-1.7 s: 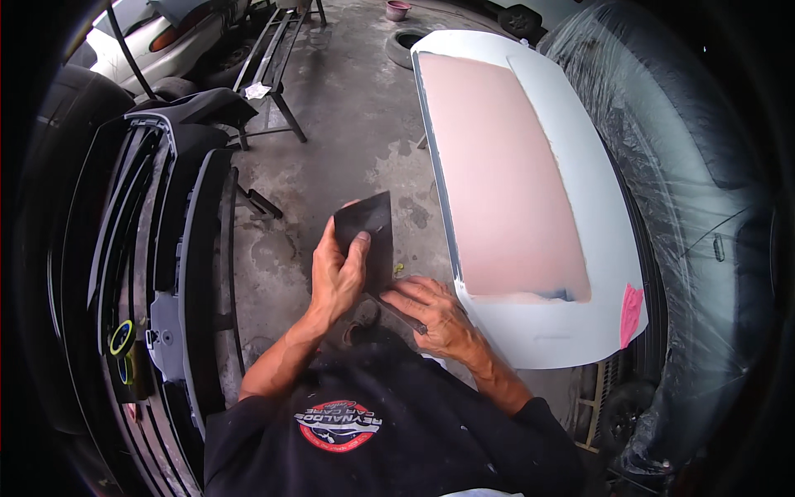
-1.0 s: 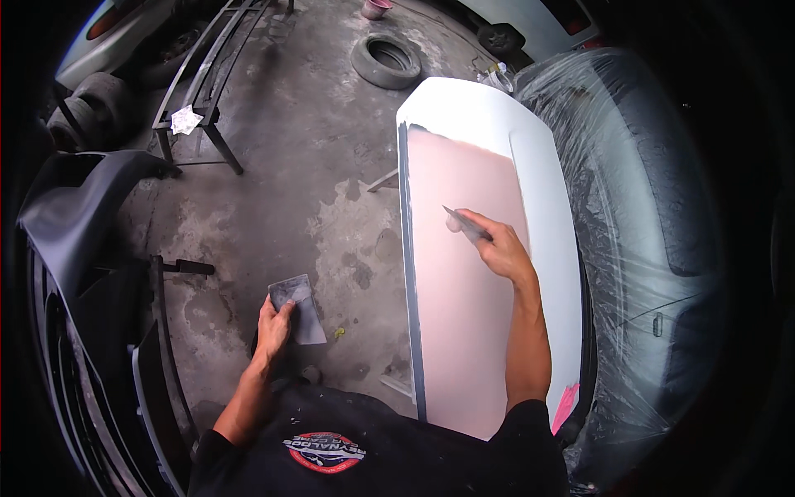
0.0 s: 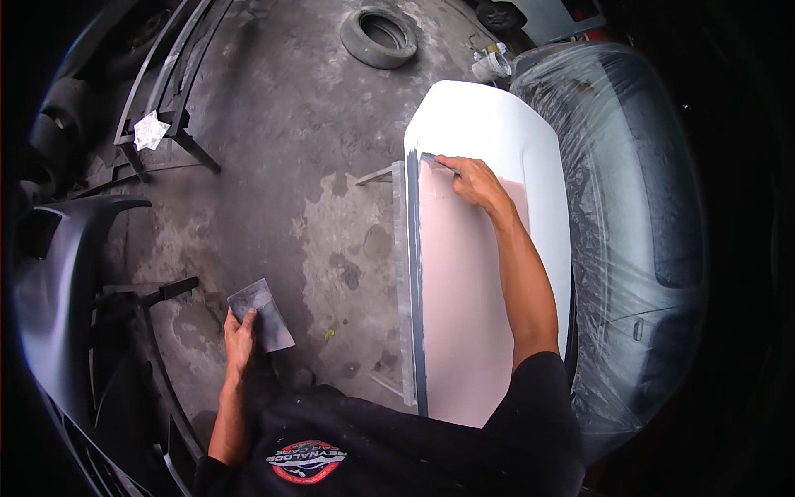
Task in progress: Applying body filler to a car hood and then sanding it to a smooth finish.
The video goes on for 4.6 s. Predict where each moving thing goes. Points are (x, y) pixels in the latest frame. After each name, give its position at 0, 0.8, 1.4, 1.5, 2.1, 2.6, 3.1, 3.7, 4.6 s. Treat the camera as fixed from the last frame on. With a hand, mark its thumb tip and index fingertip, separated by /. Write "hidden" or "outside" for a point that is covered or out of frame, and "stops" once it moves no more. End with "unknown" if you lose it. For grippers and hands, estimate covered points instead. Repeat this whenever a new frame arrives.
large metal filler spreader: (261, 316) (277, 371) (318, 451) (324, 456) (376, 445) (278, 337) (316, 374) (363, 459) outside
small metal filler spreader: (437, 163) (429, 303) (439, 450) (440, 458) (432, 430) (427, 147) (419, 277) (438, 447) (454, 496)
left hand: (252, 311)/(251, 301) (269, 368)/(266, 357) (312, 451)/(308, 439) (320, 456)/(317, 444) (364, 442)/(363, 417) (263, 335)/(259, 320) (306, 375)/(296, 354) (359, 463)/(349, 445) outside
right hand: (463, 184)/(440, 164) (452, 314)/(428, 297) (438, 459)/(431, 450) (435, 467)/(431, 459) (429, 437)/(422, 433) (446, 162)/(427, 138) (445, 287)/(416, 272) (439, 456)/(427, 450) outside

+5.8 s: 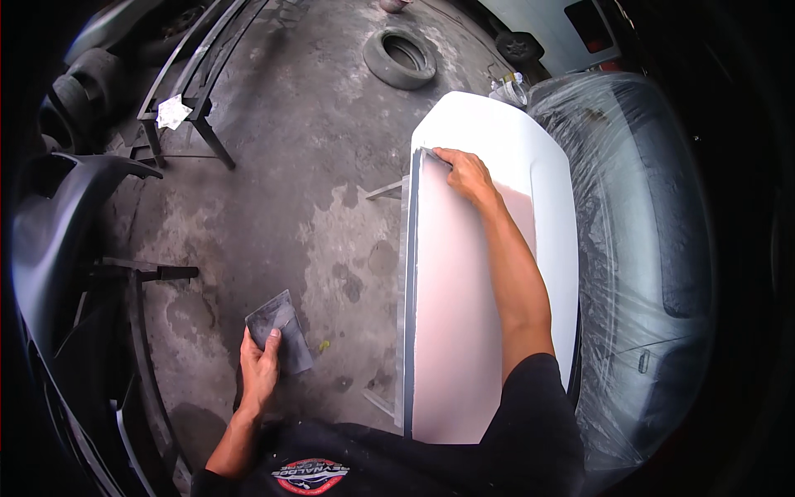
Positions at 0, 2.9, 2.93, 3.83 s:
large metal filler spreader: (280, 333) (266, 358) (265, 355) hidden
small metal filler spreader: (436, 158) (439, 154) (438, 152) (430, 432)
left hand: (274, 331)/(273, 321) (253, 354)/(248, 340) (253, 350)/(248, 337) unknown
right hand: (456, 176)/(436, 154) (453, 179)/(438, 152) (453, 170)/(437, 145) (438, 444)/(417, 432)

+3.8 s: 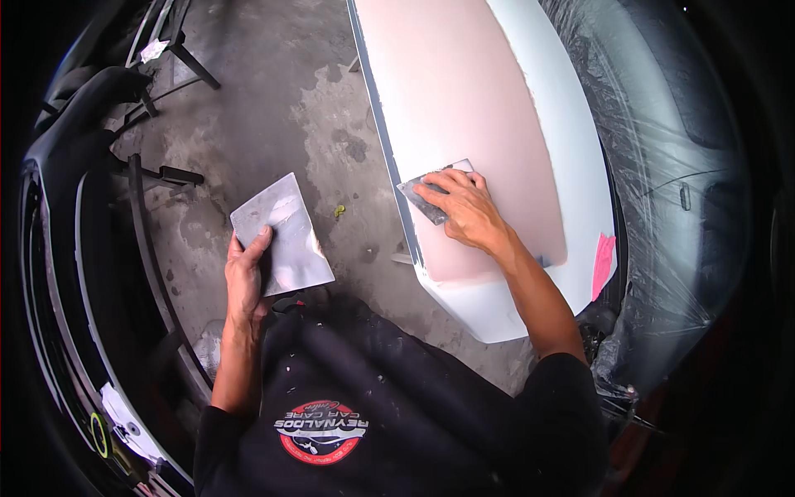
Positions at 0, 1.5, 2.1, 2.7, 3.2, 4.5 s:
large metal filler spreader: hidden (241, 74) (258, 172) (201, 105) (195, 62) outside
small metal filler spreader: (437, 190) (475, 238) (447, 286) (404, 105) (376, 0) outside
right hand: (455, 213)/(420, 192) (473, 267)/(467, 221) (452, 310)/(435, 289) (410, 123)/(390, 105) (380, 18)/(364, 1) outside

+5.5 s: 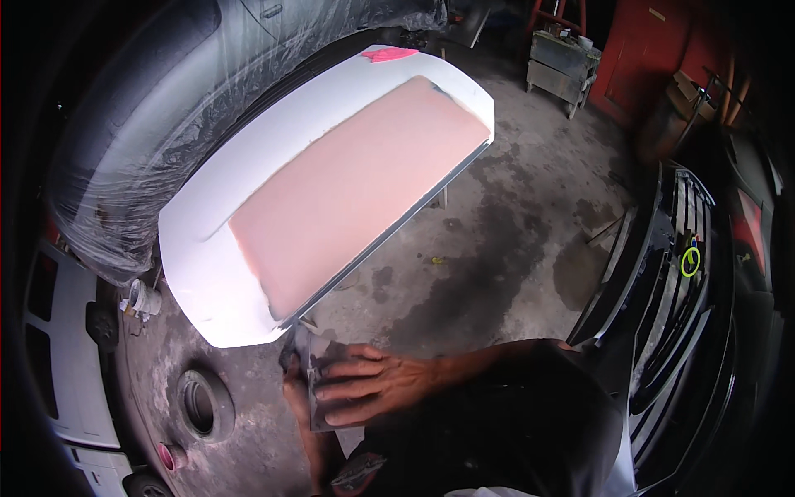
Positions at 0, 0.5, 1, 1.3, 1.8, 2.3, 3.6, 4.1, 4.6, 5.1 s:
large metal filler spreader: (296, 354) (344, 356) (401, 339) (342, 329) (371, 332) (367, 331) (371, 312) (341, 318) (354, 313) (283, 302)
small metal filler spreader: (333, 383) (402, 300) (436, 307) (438, 282) (423, 276) (402, 303) (416, 295) (408, 255) (401, 293) (391, 289)
left hand: (294, 367)/(303, 352) (316, 349)/(326, 336) (383, 331)/(395, 323) (323, 329)/(318, 312) (312, 327)/(345, 310) (319, 310)/(338, 309) (351, 309)/(348, 299) (328, 318)/(324, 312) (349, 307)/(307, 296) (275, 314)/(271, 297)
right hand: (365, 398)/(328, 403) (404, 293)/(401, 274) (412, 300)/(399, 283) (433, 272)/(439, 260) (424, 265)/(416, 249) (400, 291)/(398, 273) (438, 309)/(410, 310) (428, 254)/(406, 245) (400, 312)/(396, 312) (401, 302)/(388, 287)

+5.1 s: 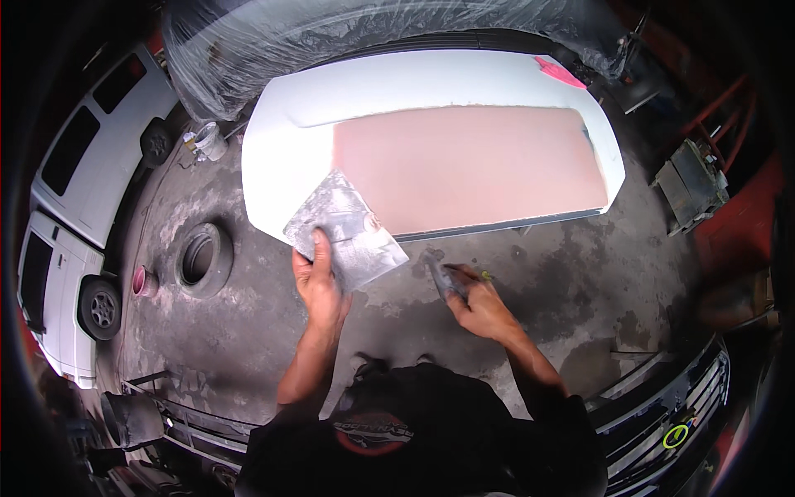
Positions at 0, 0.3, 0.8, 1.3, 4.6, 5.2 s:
large metal filler spreader: (344, 232) (342, 228) (449, 290) (542, 288) (674, 142) (673, 149)
small metal filler spreader: (445, 281) (400, 291) (545, 246) (567, 305) (682, 157) (663, 142)
left hand: (330, 239)/(336, 220) (306, 254)/(306, 223) (429, 284)/(440, 269) (550, 271)/(556, 274) (679, 143)/(667, 139) (677, 154)/(671, 151)
right hand: (446, 298)/(443, 277) (412, 329)/(388, 307) (528, 267)/(543, 238) (580, 288)/(577, 267) (686, 160)/(676, 152) (668, 140)/(659, 144)

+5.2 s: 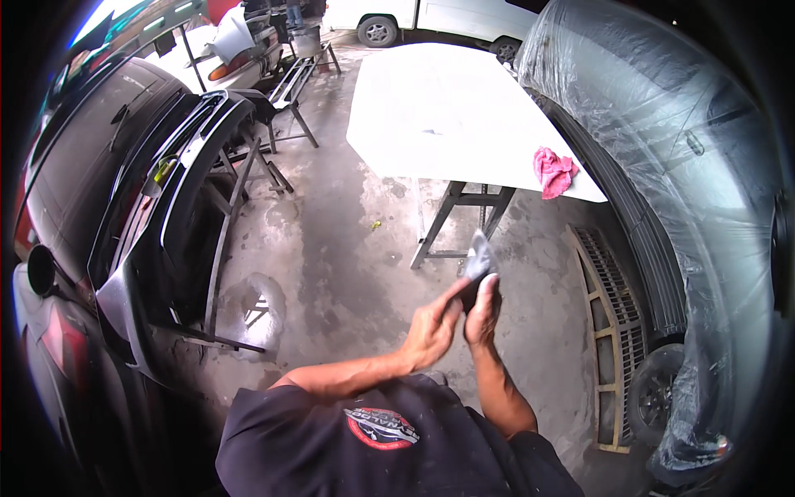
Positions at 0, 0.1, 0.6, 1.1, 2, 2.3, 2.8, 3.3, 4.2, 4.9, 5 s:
large metal filler spreader: (470, 283) (475, 270) (504, 310) (421, 281) (432, 307) (438, 279) (496, 280) (468, 262) (440, 292) (478, 294) (484, 307)
small metal filler spreader: (481, 257) (492, 279) (472, 269) (528, 294) (533, 298) (502, 308) (517, 285) (492, 310) (538, 301) (488, 353) (506, 305)
left hand: (462, 303)/(466, 280) (468, 277)/(469, 257) (492, 325)/(508, 298) (403, 270)/(407, 273) (423, 293)/(423, 292) (424, 276)/(415, 258) (491, 288)/(489, 261) (466, 272)/(460, 284) (427, 279)/(419, 272) (462, 282)/(487, 276) (470, 286)/(492, 278)
right hand: (492, 279)/(481, 264) (494, 285)/(479, 272) (476, 283)/(468, 283) (536, 284)/(534, 285) (534, 307)/(532, 293) (504, 327)/(505, 298) (517, 301)/(506, 268) (503, 301)/(490, 305) (542, 301)/(543, 295) (485, 368)/(483, 329) (497, 332)/(494, 296)

